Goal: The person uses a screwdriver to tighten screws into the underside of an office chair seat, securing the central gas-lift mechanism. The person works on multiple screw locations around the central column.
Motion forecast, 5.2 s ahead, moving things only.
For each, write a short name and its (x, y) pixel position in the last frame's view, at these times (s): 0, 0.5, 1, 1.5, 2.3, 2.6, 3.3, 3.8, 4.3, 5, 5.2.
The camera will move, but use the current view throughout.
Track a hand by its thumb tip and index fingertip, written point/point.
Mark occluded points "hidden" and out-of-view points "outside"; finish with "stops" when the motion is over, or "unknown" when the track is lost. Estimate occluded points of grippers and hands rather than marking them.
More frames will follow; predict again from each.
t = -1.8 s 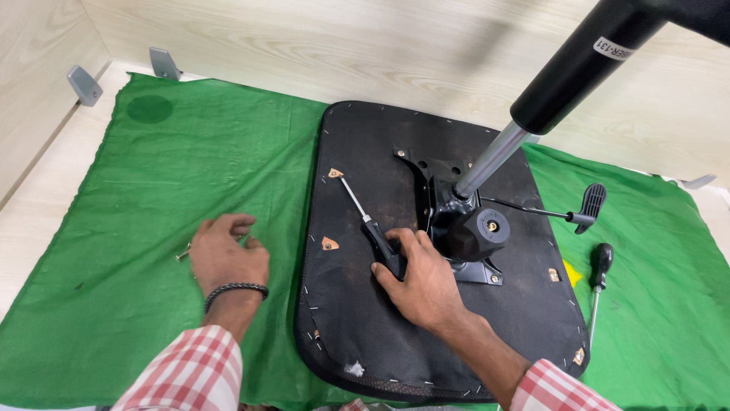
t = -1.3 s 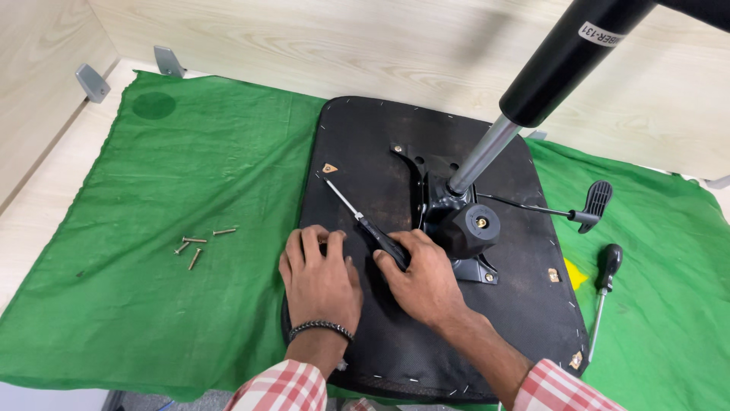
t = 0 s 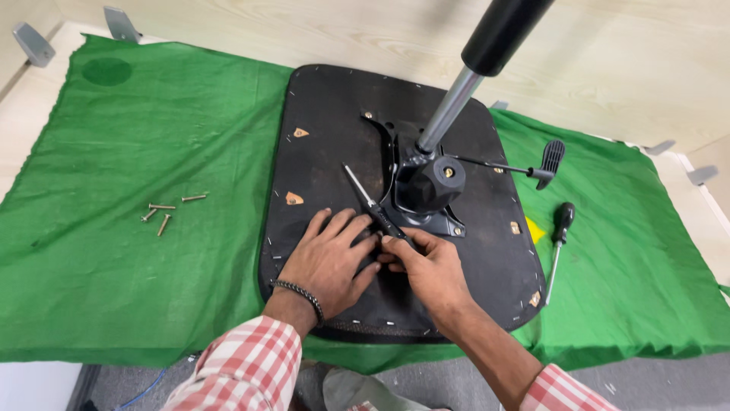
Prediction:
black-handled screwdriver: (381, 217) (430, 257) (483, 247) (538, 239) (480, 221) (445, 204) (428, 137) (417, 114) (419, 104) stops
left hand: (374, 268)/(372, 236) (371, 258)/(365, 224) (375, 257)/(372, 219) (449, 268)/(443, 226) (424, 234)/(412, 218) (400, 200)/(394, 190) (374, 180)/(365, 150) (371, 159)/(366, 124) stops
right hand: (387, 238)/(379, 239) (439, 277)/(444, 263) (494, 255)/(495, 247) (543, 236)/(540, 236) (479, 221)/(484, 211) (435, 209)/(448, 195) (417, 140)/(438, 131) (406, 119)/(424, 111) (407, 104)/(428, 107) (405, 105)/(424, 110) (404, 102)/(422, 110)

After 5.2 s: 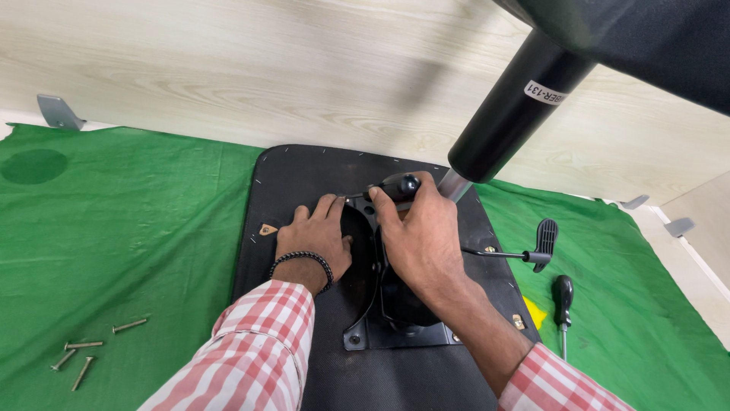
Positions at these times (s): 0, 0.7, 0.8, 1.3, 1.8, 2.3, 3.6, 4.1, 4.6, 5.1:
black-handled screwdriver: (389, 190) (387, 183) (391, 181) (385, 187) (383, 178) (382, 180) (373, 188) (382, 172) (383, 166) (382, 166)
left hand: (347, 245)/(337, 200) (346, 204)/(355, 198) (346, 204)/(355, 197) (362, 200)/(353, 198) (360, 198)/(352, 200) (349, 202)/(350, 202) (359, 198)/(354, 196) (349, 201)/(353, 194) (356, 197)/(350, 192) (356, 197)/(348, 196)
right hand: (374, 191)/(396, 194) (361, 181)/(387, 197) (369, 170)/(400, 205) (370, 184)/(398, 210) (373, 185)/(400, 192) (355, 174)/(396, 216) (380, 208)/(396, 197) (360, 174)/(401, 182) (371, 167)/(405, 158) (376, 182)/(381, 161)

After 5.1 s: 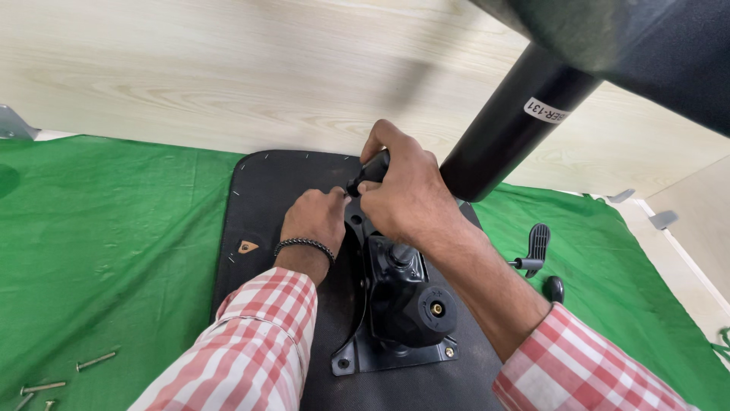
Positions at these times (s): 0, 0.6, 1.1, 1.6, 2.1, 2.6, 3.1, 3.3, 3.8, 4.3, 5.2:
black-handled screwdriver: (370, 172) (365, 174) (371, 179) (369, 171) (362, 179) (368, 172) (357, 164) (359, 155) (370, 165) stops
right hand: (364, 189)/(368, 167) (354, 183)/(383, 159) (351, 178)/(404, 160) (350, 171)/(381, 163) (365, 185)/(355, 147) (361, 188)/(373, 156) (341, 171)/(349, 142) (361, 171)/(360, 124) (357, 172)/(386, 141) (356, 168)/(367, 120) (362, 166)/(369, 124)

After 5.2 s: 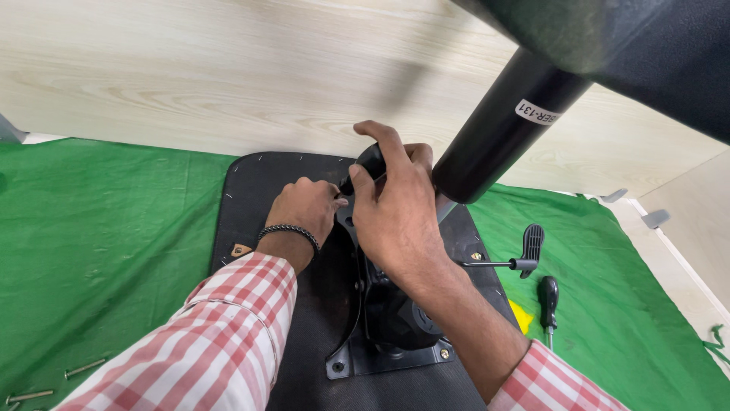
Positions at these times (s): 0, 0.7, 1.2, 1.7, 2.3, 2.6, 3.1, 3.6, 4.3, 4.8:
right hand: (358, 172)/(366, 129) (370, 172)/(360, 114) (356, 178)/(387, 136) (352, 190)/(373, 133) (352, 176)/(371, 128) (359, 166)/(385, 120) (364, 163)/(369, 119) (358, 148)/(385, 116) (364, 165)/(366, 131) (356, 174)/(375, 155)

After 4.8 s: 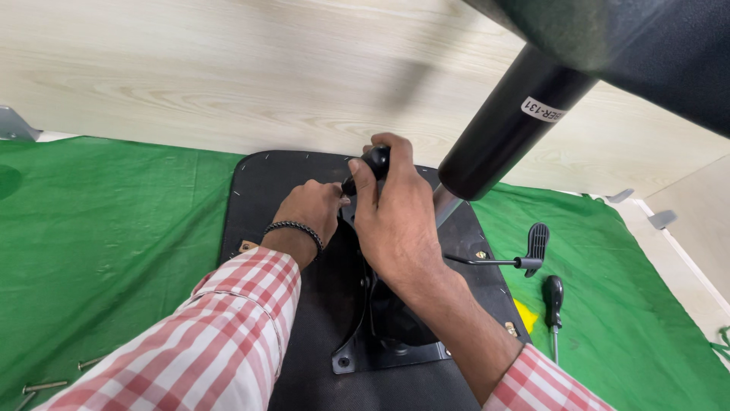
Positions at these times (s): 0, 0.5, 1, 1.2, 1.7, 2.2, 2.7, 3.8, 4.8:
right hand: (364, 171)/(383, 152) (363, 171)/(394, 138) (361, 178)/(374, 136) (356, 176)/(371, 124) (366, 173)/(366, 119) (373, 162)/(383, 118) (371, 173)/(372, 124) stops

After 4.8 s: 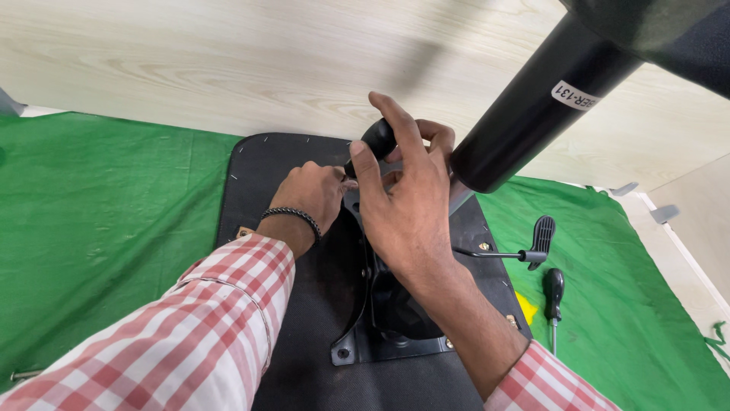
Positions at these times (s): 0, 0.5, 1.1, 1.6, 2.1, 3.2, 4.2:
right hand: (366, 153)/(381, 105) (366, 157)/(391, 103) (360, 150)/(368, 114) (380, 157)/(395, 114) (360, 154)/(376, 114) (382, 157)/(378, 107) (376, 155)/(394, 136)

